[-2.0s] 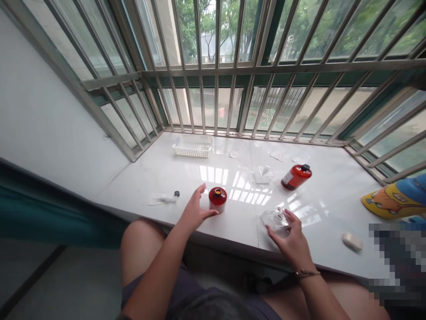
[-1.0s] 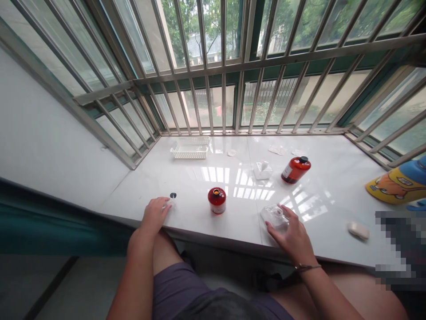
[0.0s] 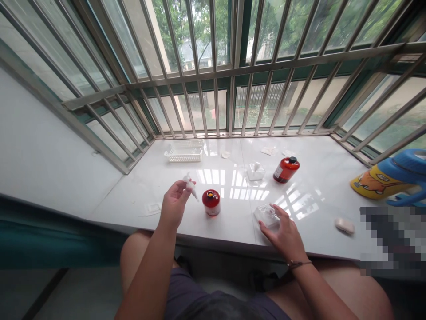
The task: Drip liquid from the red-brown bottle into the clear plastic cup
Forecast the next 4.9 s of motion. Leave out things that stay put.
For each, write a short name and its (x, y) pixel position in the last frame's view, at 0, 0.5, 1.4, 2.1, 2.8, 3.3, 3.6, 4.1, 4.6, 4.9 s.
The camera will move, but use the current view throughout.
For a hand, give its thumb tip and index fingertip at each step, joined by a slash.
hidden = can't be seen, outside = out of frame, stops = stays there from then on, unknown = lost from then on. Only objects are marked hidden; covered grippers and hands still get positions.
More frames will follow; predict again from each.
clear plastic cup: (267, 217) (263, 220) (268, 222) stops
small translucent white dropper: (190, 187) (248, 202) (273, 210) (265, 215) (267, 222) (266, 222) (265, 223) (266, 223) hidden hidden
left hand: (190, 187)/(189, 183) (250, 209)/(247, 201) (271, 214)/(270, 206) (270, 230)/(264, 209) (270, 238)/(265, 214) (269, 240)/(264, 213) (273, 239)/(265, 213) (272, 239)/(265, 214) (272, 239)/(265, 214) (275, 238)/(264, 211)
right hand: (261, 222)/(273, 205) (259, 227)/(267, 207) (260, 226)/(267, 208) (270, 234)/(275, 208) (265, 225)/(276, 207) (264, 226)/(280, 208) (274, 231)/(282, 213) (272, 230)/(281, 214) (265, 223)/(277, 222) (265, 223)/(278, 223)

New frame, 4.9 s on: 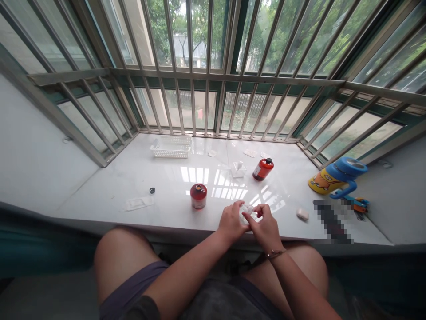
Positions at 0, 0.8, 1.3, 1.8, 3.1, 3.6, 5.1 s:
red-brown bottle: (198, 196) (198, 196) (198, 196) (198, 196) (211, 195) (226, 196) (249, 192)
small black bottle cap: (152, 190) (152, 189) (175, 185) (209, 199) (210, 189) (226, 189) (253, 184)
clear plastic cup: (248, 214) (270, 197) stops
left hand: (252, 226)/(244, 203) (155, 191)/(155, 187) (178, 189)/(173, 185) (193, 201)/(190, 192) (218, 199)/(211, 183) (234, 200)/(227, 184) (243, 173)/(238, 158)
right hand: (245, 212)/(255, 213) (279, 198)/(292, 192) (239, 217)/(238, 204) (207, 203)/(204, 196) (215, 200)/(219, 181) (236, 203)/(238, 189) (259, 161)/(262, 159)

